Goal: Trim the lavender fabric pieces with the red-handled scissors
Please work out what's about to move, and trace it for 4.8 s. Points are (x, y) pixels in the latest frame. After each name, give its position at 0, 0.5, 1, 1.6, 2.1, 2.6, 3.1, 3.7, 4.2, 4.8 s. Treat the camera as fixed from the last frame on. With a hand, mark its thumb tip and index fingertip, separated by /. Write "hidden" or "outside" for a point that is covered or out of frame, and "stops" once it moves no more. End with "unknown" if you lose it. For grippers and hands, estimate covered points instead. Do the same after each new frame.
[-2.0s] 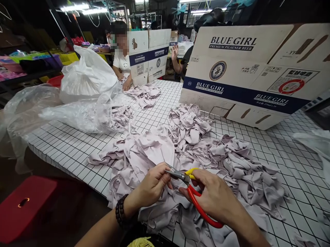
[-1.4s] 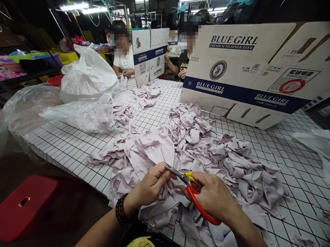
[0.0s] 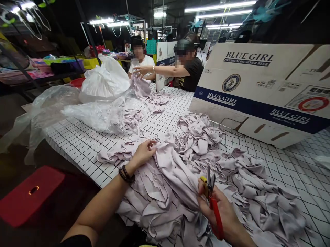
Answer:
red and yellow handled scissors: (211, 198) (187, 185) (180, 177) (147, 192) (169, 193) (158, 174) (176, 177) (182, 190) (182, 191) (181, 192)
lavender fabric piece: (173, 168) (171, 156) (148, 158) (145, 163) (144, 165) (138, 165) (143, 163) (148, 166) stops
right hand: (194, 196)/(200, 193) (165, 183)/(169, 180) (167, 179)/(173, 174) (146, 200)/(151, 193) (153, 206)/(163, 196) (143, 178)/(151, 174) (161, 180)/(168, 177) (176, 191)/(185, 190) (173, 194)/(188, 194) (176, 192)/(192, 199)

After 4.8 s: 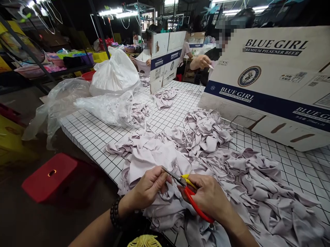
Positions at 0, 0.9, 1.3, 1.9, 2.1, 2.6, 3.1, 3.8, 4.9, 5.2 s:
red and yellow handled scissors: (187, 187) (215, 169) (227, 180) (182, 162) (207, 167) (201, 187) (304, 162) (181, 164) (196, 171) (198, 169)
lavender fabric piece: (154, 159) (168, 151) (175, 89) (169, 98) stops
lavender fabric piece: hidden hidden (160, 157) (165, 161) (172, 162) (175, 172) (214, 170) (198, 167) (209, 166) (207, 164)
left hand: (167, 174)/(170, 183) (165, 133)/(168, 138) (178, 95)/(178, 95) (164, 142)/(163, 135) (153, 148)/(153, 149) (178, 158)/(186, 157) (192, 162)/(187, 161) (165, 170)/(163, 173) (183, 166)/(184, 173) (182, 162)/(184, 171)
right hand: (181, 187)/(198, 195) (195, 167)/(199, 169) (207, 176)/(209, 179) (174, 161)/(182, 164) (190, 166)/(197, 169) (185, 185)/(194, 186) (258, 162)/(271, 158) (180, 171)/(184, 167) (182, 169)/(187, 170) (184, 169)/(187, 170)

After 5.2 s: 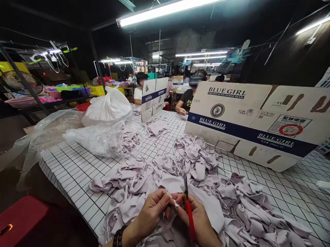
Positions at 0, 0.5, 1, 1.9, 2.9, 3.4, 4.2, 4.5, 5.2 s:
red and yellow handled scissors: (188, 202) (197, 229) (194, 230) (193, 232) (220, 214) (222, 190) (190, 204) (190, 198) (198, 209)
lavender fabric piece: (193, 196) (189, 198) (187, 196) (185, 196) (179, 197) (177, 191) (168, 185) stops
left hand: (170, 195)/(174, 207) (175, 203)/(176, 214) (173, 208)/(173, 218) (174, 207)/(175, 219) (146, 170)/(147, 176) (187, 225)/(182, 218) (177, 204)/(177, 201) (178, 203)/(179, 210) (176, 205)/(181, 211)
right hand: (173, 203)/(178, 205) (186, 228)/(198, 232) (184, 228)/(196, 231) (185, 229)/(203, 243) (211, 209)/(216, 211) (204, 183)/(212, 189) (185, 207)/(187, 203) (181, 202)/(183, 195) (180, 206)/(188, 206)

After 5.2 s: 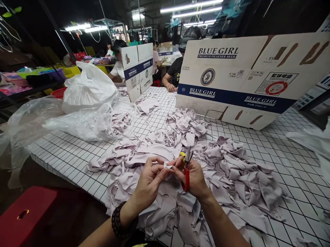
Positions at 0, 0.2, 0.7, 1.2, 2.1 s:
red and yellow handled scissors: (186, 169) (184, 168) (188, 185) stops
left hand: (166, 169)/(171, 173) (167, 169)/(174, 172) (168, 170)/(170, 181) stops
right hand: (170, 169)/(177, 168) (167, 172)/(177, 170) (180, 186)/(191, 188) (183, 182)/(191, 185) (183, 184)/(195, 192)

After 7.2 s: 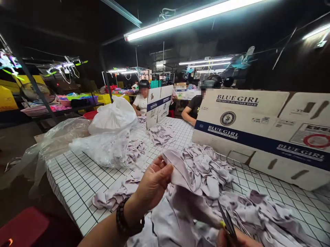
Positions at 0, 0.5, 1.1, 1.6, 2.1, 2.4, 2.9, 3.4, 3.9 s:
red and yellow handled scissors: hidden outside (237, 239) (242, 246) (222, 227) (228, 225) (230, 238) outside outside
lavender fabric piece: (186, 185) (232, 246) (213, 242) outside outside outside outside outside outside
left hand: (173, 165)/(172, 153) outside/(215, 207) (204, 228)/(198, 225) (204, 226)/(198, 226) (198, 229)/(194, 232) (201, 234)/(197, 244) (198, 238)/(189, 245) (199, 240)/(191, 243) (196, 242)/(193, 243)

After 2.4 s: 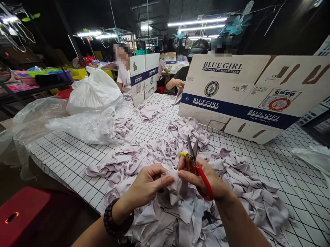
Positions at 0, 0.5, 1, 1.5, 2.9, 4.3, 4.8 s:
red and yellow handled scissors: (196, 169) (197, 177) (193, 187) (190, 188) (191, 189) hidden hidden
lavender fabric piece: (174, 184) (171, 187) (165, 190) (162, 192) (162, 192) (137, 134) (143, 116)
left hand: (175, 177)/(172, 184) (172, 179)/(165, 185) (172, 180)/(168, 184) (170, 182)/(170, 185) (169, 180)/(171, 182) (149, 148)/(149, 147) unknown
right hand: (178, 174)/(181, 170) (180, 181)/(186, 181) (186, 190)/(196, 188) (183, 189)/(192, 189) (189, 186)/(203, 193) unknown

